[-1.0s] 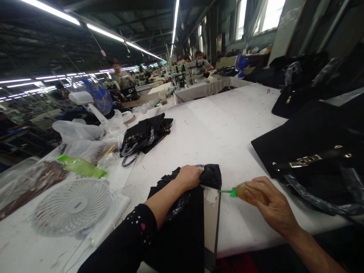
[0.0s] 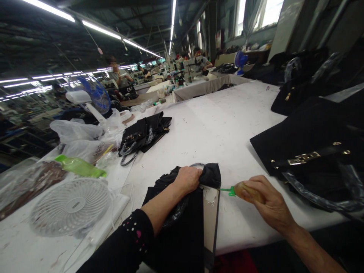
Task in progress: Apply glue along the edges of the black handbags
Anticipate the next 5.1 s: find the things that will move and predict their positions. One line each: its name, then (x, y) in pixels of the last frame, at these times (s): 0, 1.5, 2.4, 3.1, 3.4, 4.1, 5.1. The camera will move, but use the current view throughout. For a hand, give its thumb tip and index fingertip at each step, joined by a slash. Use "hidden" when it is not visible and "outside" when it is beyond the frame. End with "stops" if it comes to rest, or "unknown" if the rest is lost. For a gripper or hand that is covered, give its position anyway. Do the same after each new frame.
black handbag with beige side panel: (185, 220) (185, 223) (184, 224) (185, 224) (185, 222) (185, 222) (184, 189)
glue bottle with green nozzle: (248, 192) (251, 206) (250, 218) (252, 225) (253, 234) (254, 260) (246, 210)
left hand: (197, 177)/(198, 179) (197, 178)/(198, 179) (198, 178)/(198, 179) (198, 178)/(198, 179) (198, 178)/(199, 178) (199, 177)/(199, 178) (186, 155)/(188, 152)
right hand: (246, 191)/(243, 186) (249, 204)/(245, 198) (252, 219)/(247, 211) (255, 233)/(249, 224) (257, 243)/(250, 232) (258, 258)/(248, 248) (248, 215)/(242, 205)

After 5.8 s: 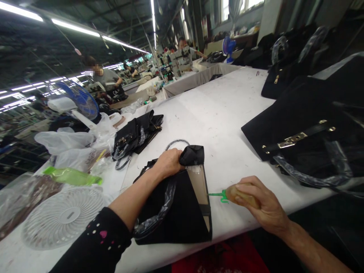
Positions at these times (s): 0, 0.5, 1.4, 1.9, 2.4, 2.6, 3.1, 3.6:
black handbag with beige side panel: (177, 203) (177, 204) (178, 205) (178, 191) (178, 209) (178, 206) (177, 203) (174, 189)
glue bottle with green nozzle: (240, 196) (237, 206) (239, 209) (237, 206) (236, 203) (237, 213) (238, 203) (239, 203)
left hand: (183, 165)/(182, 162) (183, 163)/(180, 161) (184, 164)/(184, 162) (185, 169)/(183, 162) (183, 166)/(183, 162) (183, 164)/(182, 161) (183, 163)/(182, 161) (177, 159)/(176, 157)
right hand: (237, 198)/(234, 190) (235, 207)/(228, 199) (236, 206)/(232, 202) unknown

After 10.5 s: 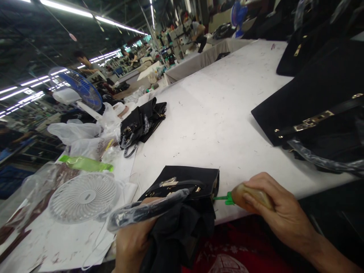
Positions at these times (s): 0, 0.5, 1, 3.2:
black handbag with beige side panel: (181, 206) (183, 208) (187, 210) (191, 203)
glue bottle with green nozzle: (249, 197) (249, 208) (257, 223) (258, 215)
left hand: (160, 213)/(170, 203) (159, 212)/(172, 203) (171, 211)/(181, 202) (169, 205)/(185, 198)
right hand: (248, 198)/(245, 195) (248, 203)/(244, 199) (254, 216)/(248, 209) (254, 217)/(246, 208)

